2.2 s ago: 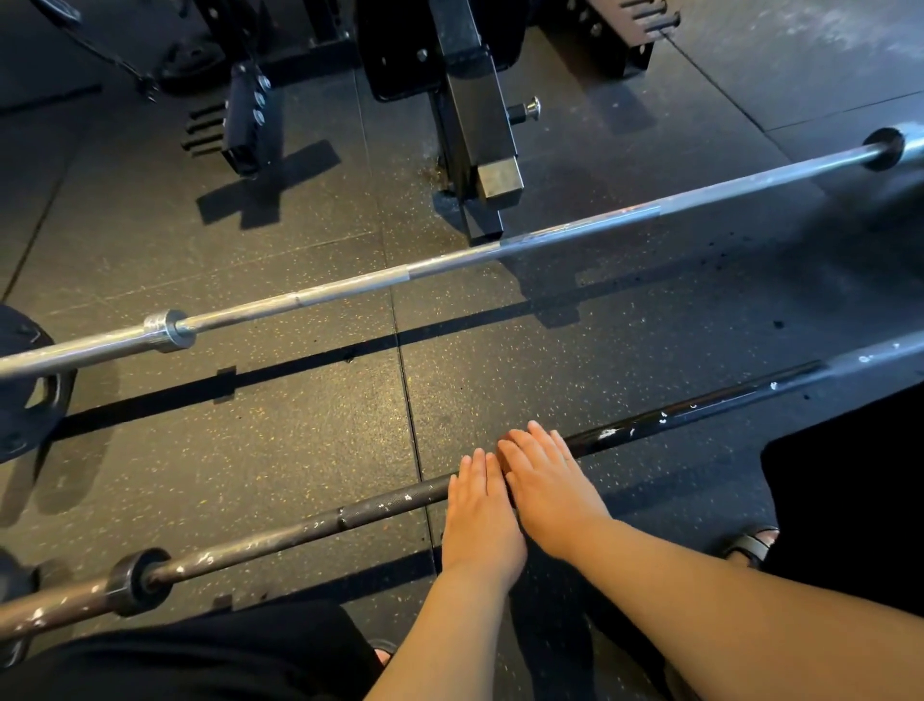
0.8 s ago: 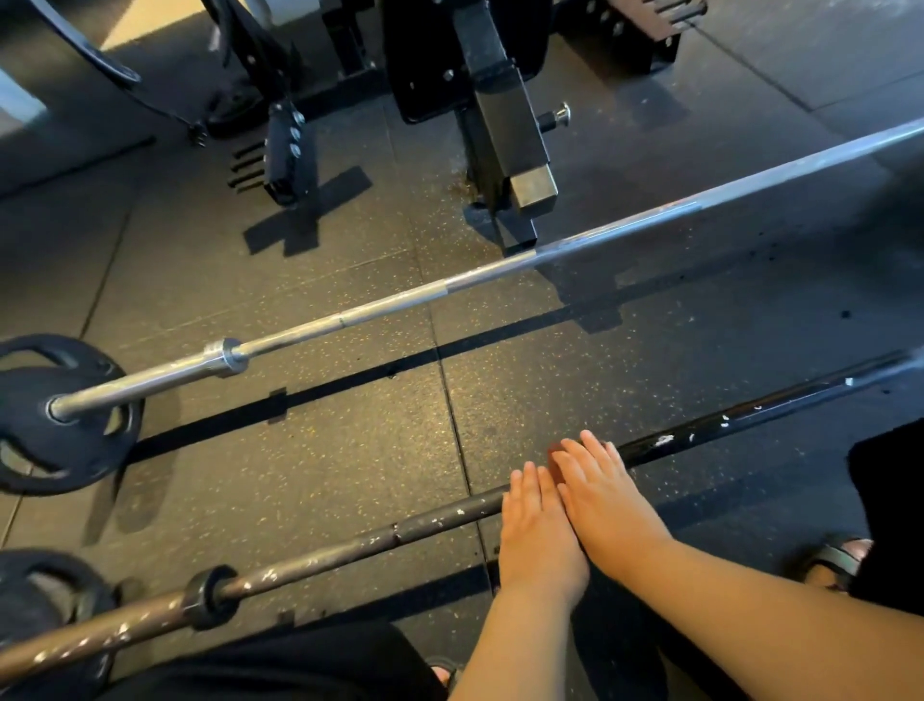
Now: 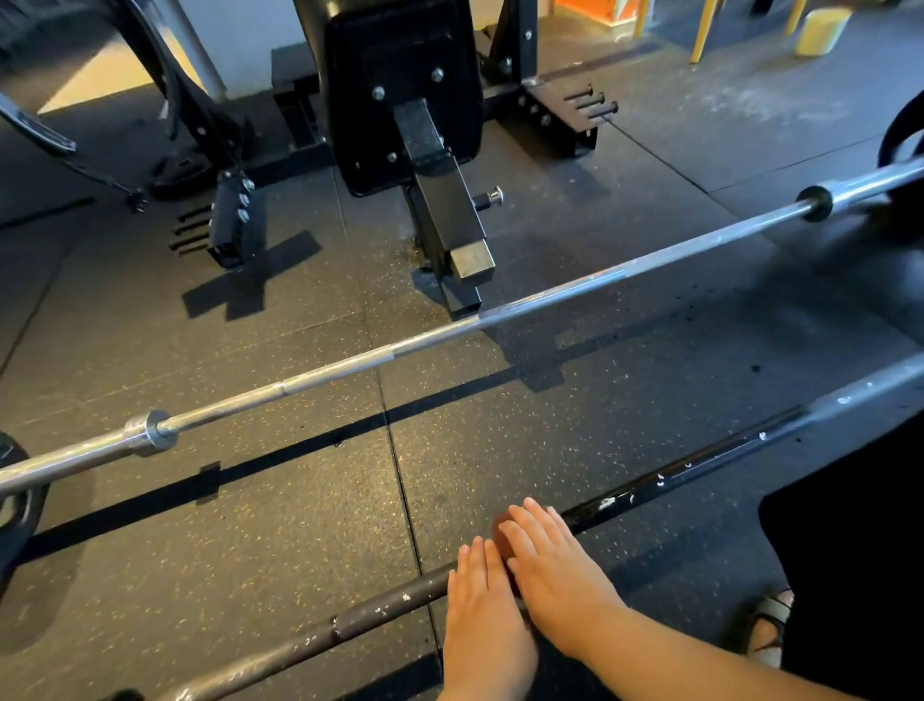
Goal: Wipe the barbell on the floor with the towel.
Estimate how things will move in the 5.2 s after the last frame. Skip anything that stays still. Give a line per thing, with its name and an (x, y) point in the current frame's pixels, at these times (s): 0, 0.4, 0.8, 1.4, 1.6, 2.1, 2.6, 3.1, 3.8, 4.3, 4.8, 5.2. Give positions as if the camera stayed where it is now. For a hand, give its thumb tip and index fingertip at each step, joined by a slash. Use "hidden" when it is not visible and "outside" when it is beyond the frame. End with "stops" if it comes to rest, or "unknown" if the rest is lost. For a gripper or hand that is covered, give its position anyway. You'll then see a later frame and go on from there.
small reddish-brown towel: (505, 532) (509, 539) (514, 555) (499, 538) (486, 549) (504, 552) (504, 554) (467, 564) (461, 576) (427, 596) (416, 593) (439, 578)
left hand: (503, 584)/(472, 519) (507, 595)/(474, 522) (485, 621)/(455, 540) (472, 631)/(433, 555) (472, 634)/(433, 556) (478, 622)/(437, 547) (477, 619)/(437, 545) (448, 639)/(423, 555) (419, 596)/(400, 562) (397, 615)/(374, 574) (396, 619)/(371, 579) (430, 596)/(409, 548)
right hand: (511, 547)/(501, 500) (517, 543)/(505, 493) (520, 545)/(509, 503) (492, 554)/(496, 524) (494, 557)/(489, 535) (508, 549)/(505, 537) (508, 548)/(505, 511) (469, 573)/(474, 537) (471, 564)/(471, 534) (432, 588)/(432, 555) (432, 603)/(415, 562) (444, 591)/(415, 549)

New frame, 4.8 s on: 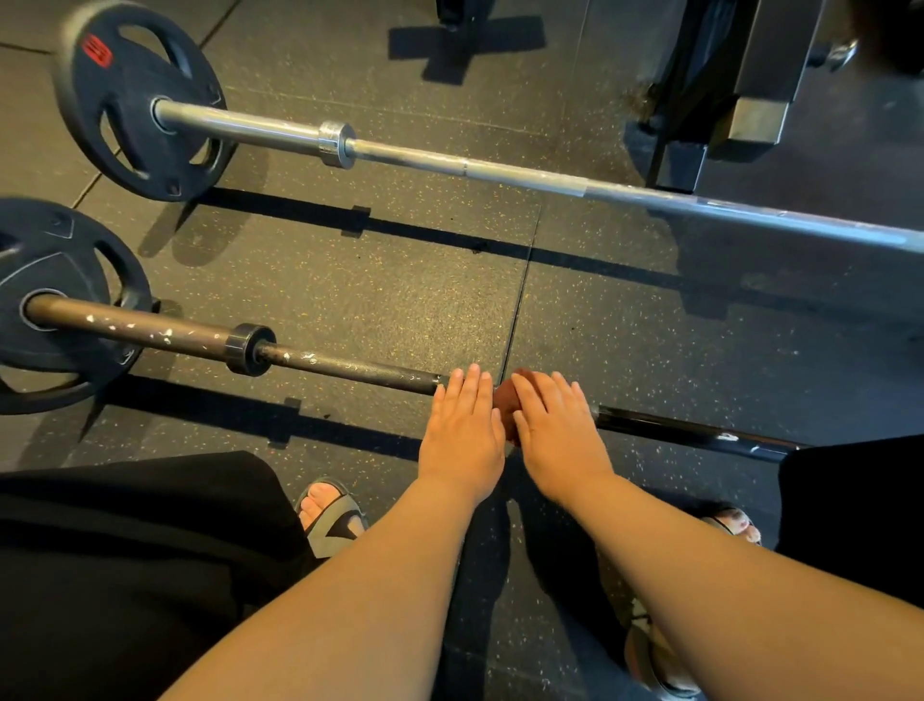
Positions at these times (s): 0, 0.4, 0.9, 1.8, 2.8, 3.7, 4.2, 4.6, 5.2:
small reddish-brown towel: (511, 400) (542, 400) (538, 398) (565, 398) (573, 407) (573, 404) (553, 408) (567, 405) (574, 412)
left hand: (491, 406)/(482, 367) (534, 406)/(528, 363) (512, 389)/(504, 353) (563, 403)/(559, 372) (566, 406)/(553, 386) (575, 429)/(565, 382) (532, 408)/(531, 378) (561, 410)/(556, 378) (556, 416)/(554, 385)
right hand: (522, 414)/(521, 377) (541, 411)/(532, 367) (572, 409)/(583, 377) (601, 436)/(605, 378) (609, 441)/(618, 378) (590, 439)/(613, 374) (589, 438)/(611, 379) (590, 441)/(610, 379) (600, 441)/(608, 381)

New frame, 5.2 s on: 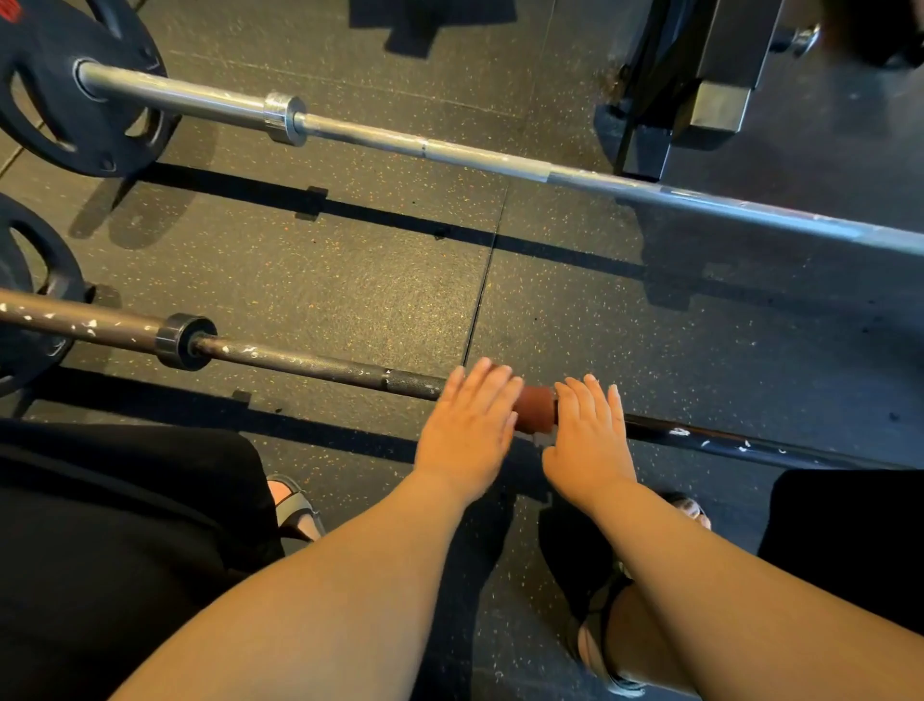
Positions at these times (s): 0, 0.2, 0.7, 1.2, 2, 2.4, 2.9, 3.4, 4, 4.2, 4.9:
small reddish-brown towel: (528, 408) (456, 382) (508, 397) (466, 383) (534, 407) (526, 399) (534, 405) (533, 406) (527, 395) (527, 396) (547, 397)
left hand: (509, 412)/(509, 379) (459, 383)/(441, 354) (508, 406)/(486, 367) (475, 397)/(449, 362) (528, 430)/(517, 369) (522, 464)/(523, 385) (513, 456)/(524, 375) (516, 460)/(525, 371) (523, 473)/(539, 387) (515, 473)/(533, 391) (539, 416)/(534, 369)

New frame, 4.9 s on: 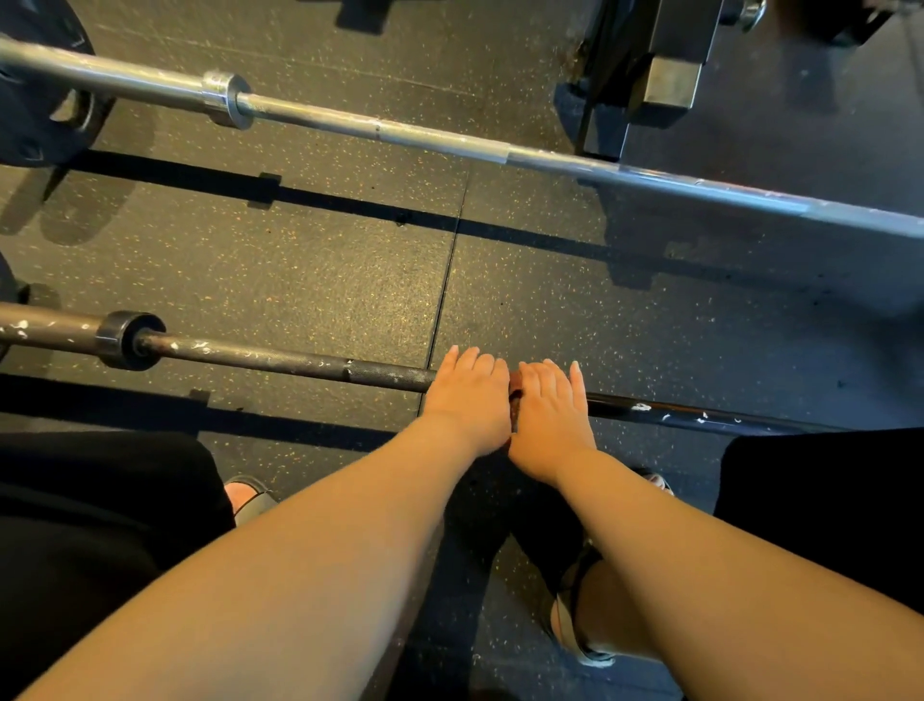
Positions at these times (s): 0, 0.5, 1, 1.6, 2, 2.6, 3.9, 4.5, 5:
small reddish-brown towel: (513, 383) (508, 384) (509, 379) (504, 379) (517, 381) (522, 385) (434, 372) (479, 382) (405, 370)
left hand: (504, 402)/(499, 355) (492, 382)/(494, 357) (496, 375)/(487, 381) (493, 383)/(484, 370) (506, 377)/(495, 376) (513, 392)/(510, 377) (435, 371)/(420, 348) (479, 384)/(472, 364) (405, 367)/(392, 352)
right hand: (505, 422)/(526, 355) (507, 398)/(514, 368) (523, 383)/(511, 370) (525, 379)/(514, 374) (532, 384)/(528, 385) (540, 382)/(536, 385) (541, 378)/(538, 384) (544, 377)/(537, 381) (496, 384)/(507, 373)

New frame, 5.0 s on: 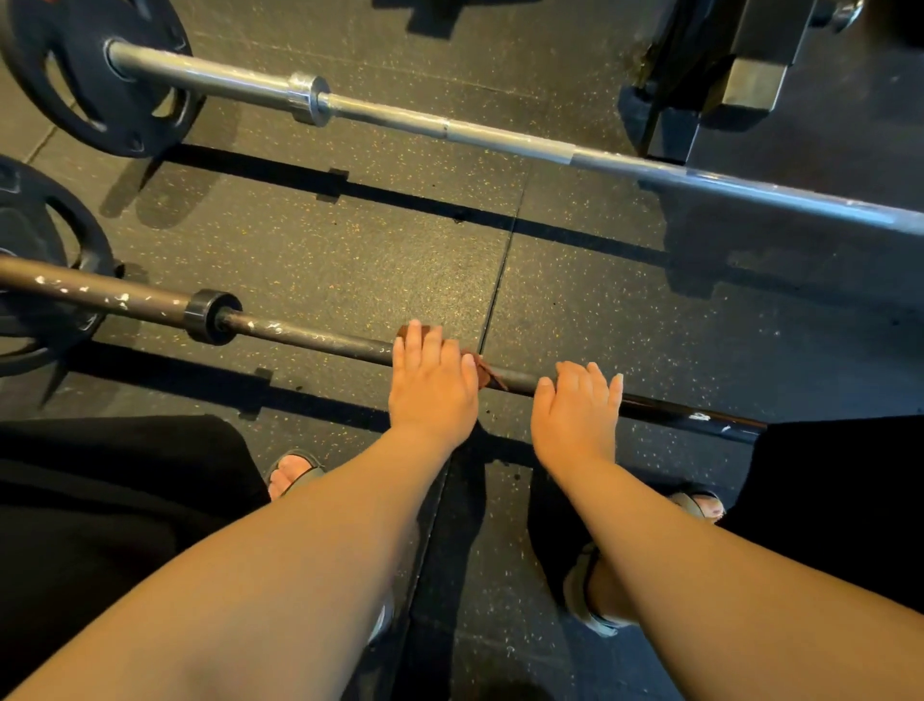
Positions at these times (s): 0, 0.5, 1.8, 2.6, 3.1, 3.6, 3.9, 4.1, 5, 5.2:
small reddish-brown towel: (462, 360) (434, 352) (382, 339) (357, 331) (379, 336) (329, 324) (332, 327) (358, 327) (295, 314) (306, 312)
left hand: (463, 356)/(449, 341) (440, 356)/(434, 336) (390, 343)/(393, 327) (393, 347)/(392, 322) (413, 363)/(403, 323) (370, 338)/(374, 324) (351, 336)/(352, 317) (394, 342)/(395, 327) (324, 320)/(335, 323) (327, 329)/(330, 321)
right hand: (550, 379)/(560, 370) (522, 377)/(535, 366) (433, 351)/(439, 351) (432, 356)/(441, 350) (438, 354)/(437, 355) (440, 356)/(443, 353) (435, 348)/(438, 354) (437, 350)/(438, 357) (387, 316)/(404, 299) (378, 324)/(393, 312)

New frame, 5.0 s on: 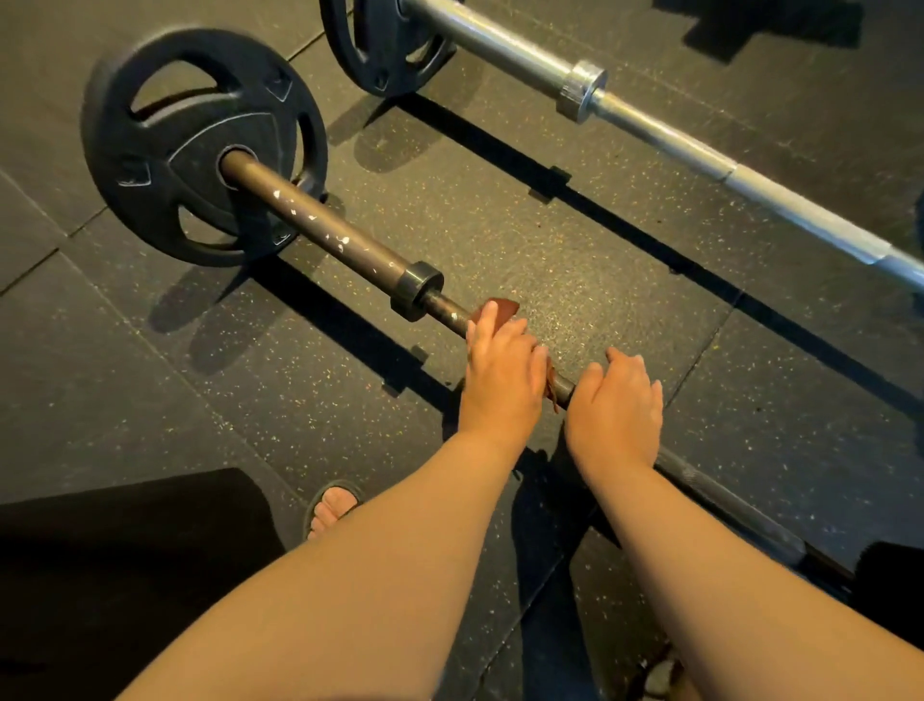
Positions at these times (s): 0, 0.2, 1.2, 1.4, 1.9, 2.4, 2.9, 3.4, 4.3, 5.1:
small reddish-brown towel: (502, 324) (513, 326) (486, 307) (469, 300) (497, 318) (477, 304) (501, 318) (500, 317) (499, 317) (547, 364)
left hand: (535, 346)/(534, 347) (534, 356)/(530, 343) (496, 336)/(503, 318) (499, 333)/(503, 319) (529, 356)/(530, 342) (507, 349)/(506, 318) (525, 366)/(529, 335) (521, 365)/(525, 333) (518, 348)/(518, 319) (520, 377)/(521, 337)
right hand: (601, 367)/(617, 350) (584, 370)/(595, 357) (580, 366)/(591, 355) (579, 368)/(588, 359) (577, 363)/(579, 375) (576, 365)/(575, 377) (576, 364)/(575, 382) (580, 365)/(575, 383) (627, 379)/(620, 368) (543, 370)/(559, 349)

